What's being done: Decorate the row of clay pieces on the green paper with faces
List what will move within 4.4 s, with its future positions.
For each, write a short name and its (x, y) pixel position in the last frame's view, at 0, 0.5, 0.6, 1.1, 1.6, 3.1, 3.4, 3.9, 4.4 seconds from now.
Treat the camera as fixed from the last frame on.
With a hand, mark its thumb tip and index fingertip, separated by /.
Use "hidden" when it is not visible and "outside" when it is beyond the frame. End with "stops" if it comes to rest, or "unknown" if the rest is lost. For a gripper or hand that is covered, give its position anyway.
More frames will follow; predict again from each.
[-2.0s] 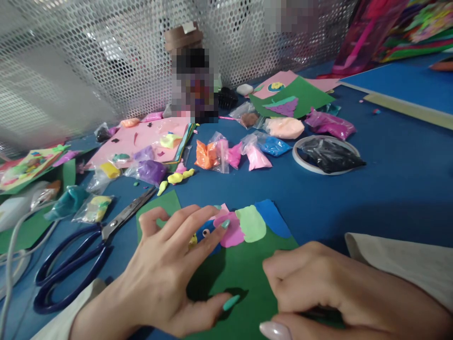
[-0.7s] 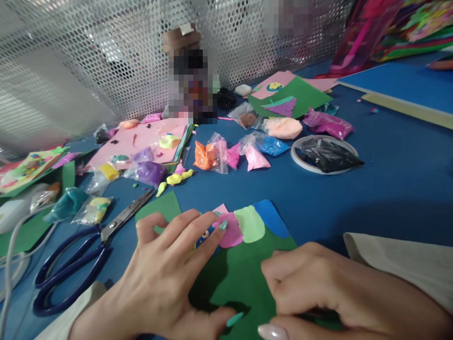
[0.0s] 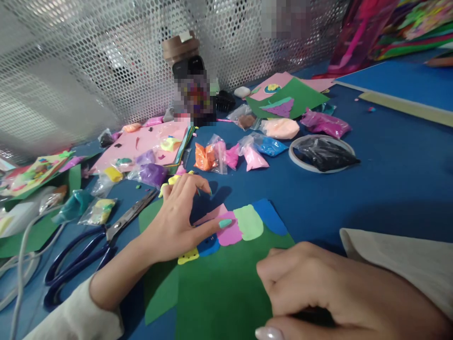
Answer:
left hand: (220, 214)/(209, 195) (219, 216)/(212, 196) (217, 214)/(212, 195) (218, 212)/(212, 195) (218, 216)/(213, 197) (227, 245)/(229, 253) (207, 253)/(212, 256) (210, 237)/(217, 235) (213, 243)/(216, 241)
right hand: (259, 328)/outside (261, 318)/outside (262, 317)/outside (260, 319)/outside (262, 318)/outside (254, 225)/(242, 258) (252, 233)/(253, 271) (250, 245)/(265, 270) (245, 246)/(257, 256)

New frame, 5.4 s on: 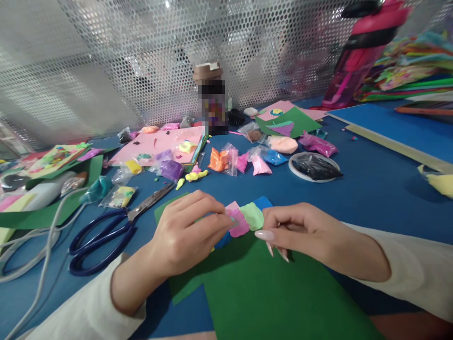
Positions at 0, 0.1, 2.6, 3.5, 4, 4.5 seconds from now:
left hand: (225, 224)/(229, 226) (228, 227)/(230, 226) (236, 260)/(240, 225) (244, 216)/(229, 188) stops
right hand: (256, 234)/(272, 251) (256, 231)/(271, 250) (263, 277)/(284, 279) (263, 264)/(279, 271) (270, 283)/(286, 289) (260, 272)/(281, 279)

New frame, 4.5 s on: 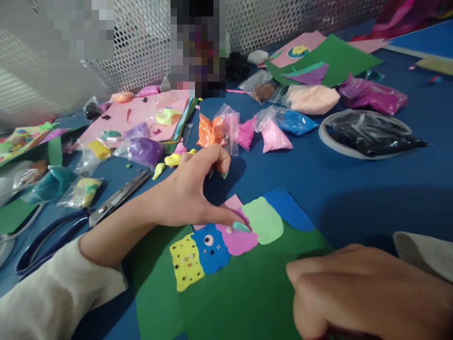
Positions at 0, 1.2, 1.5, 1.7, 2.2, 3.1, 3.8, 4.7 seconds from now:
left hand: (247, 223)/(223, 177) (244, 224)/(222, 180) (242, 225)/(222, 180) (243, 225)/(224, 180) (206, 210)/(229, 198) (269, 253)/(284, 257) unknown
right hand: outside outside (283, 338)/outside outside (289, 270)/(309, 310) unknown

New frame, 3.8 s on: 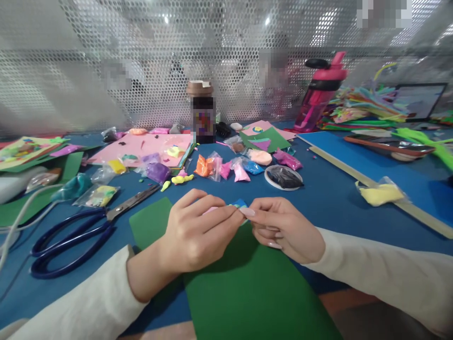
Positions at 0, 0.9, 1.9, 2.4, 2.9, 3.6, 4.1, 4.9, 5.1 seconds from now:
left hand: (236, 221)/(243, 217) (232, 220)/(237, 217) (217, 206)/(222, 201) (216, 203)/(217, 205) (213, 197)/(217, 196) (217, 206)/(215, 203) (214, 208)/(214, 208) (218, 213)/(220, 211) (218, 212)/(224, 210)
right hand: (242, 211)/(257, 224) (240, 210)/(245, 220) (240, 201)/(250, 206) (244, 193)/(252, 208) (243, 204)/(259, 218) (238, 237)/(253, 231) (235, 253)/(253, 248) (240, 284)/(258, 277) (241, 278)/(257, 277)

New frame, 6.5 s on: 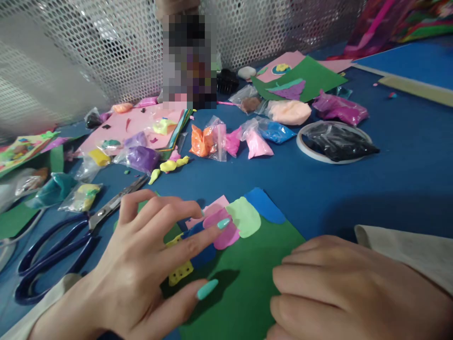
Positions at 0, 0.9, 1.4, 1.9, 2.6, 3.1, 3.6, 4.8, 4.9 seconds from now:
left hand: (198, 277)/(224, 233) (213, 300)/(229, 218) (215, 312)/(229, 221) (235, 210)/(220, 186) (230, 211)/(218, 188) (227, 212)/(215, 190) (229, 212)/(217, 190) (206, 170)/(199, 184) (193, 166)/(188, 191)
right hand: (260, 320)/(306, 339) (265, 311)/(303, 338) (263, 310)/(304, 338) (258, 319)/(303, 339) (259, 311)/(301, 332) (262, 307)/(305, 333) (265, 306)/(305, 336) (272, 221)/(276, 225) (279, 161)/(281, 173)

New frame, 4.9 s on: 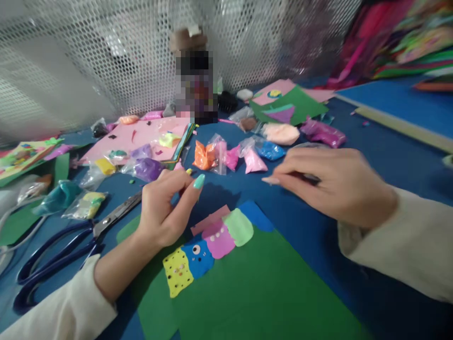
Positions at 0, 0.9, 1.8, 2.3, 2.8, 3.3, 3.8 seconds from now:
black smartphone: (199, 87) (199, 87) (197, 96) (252, 65) (228, 141) (226, 145) (226, 148)
left hand: (199, 181)/(194, 202) (160, 175)/(155, 161) (151, 173)/(147, 189) (153, 143)/(178, 136) (204, 171)/(192, 116) (194, 178)/(188, 127) unknown
right hand: (272, 179)/(274, 188) (302, 197)/(293, 186) (199, 95)/(202, 91) (280, 33)/(230, 75) (228, 181)/(222, 143) (256, 211)/(226, 155) (256, 193)/(218, 149)

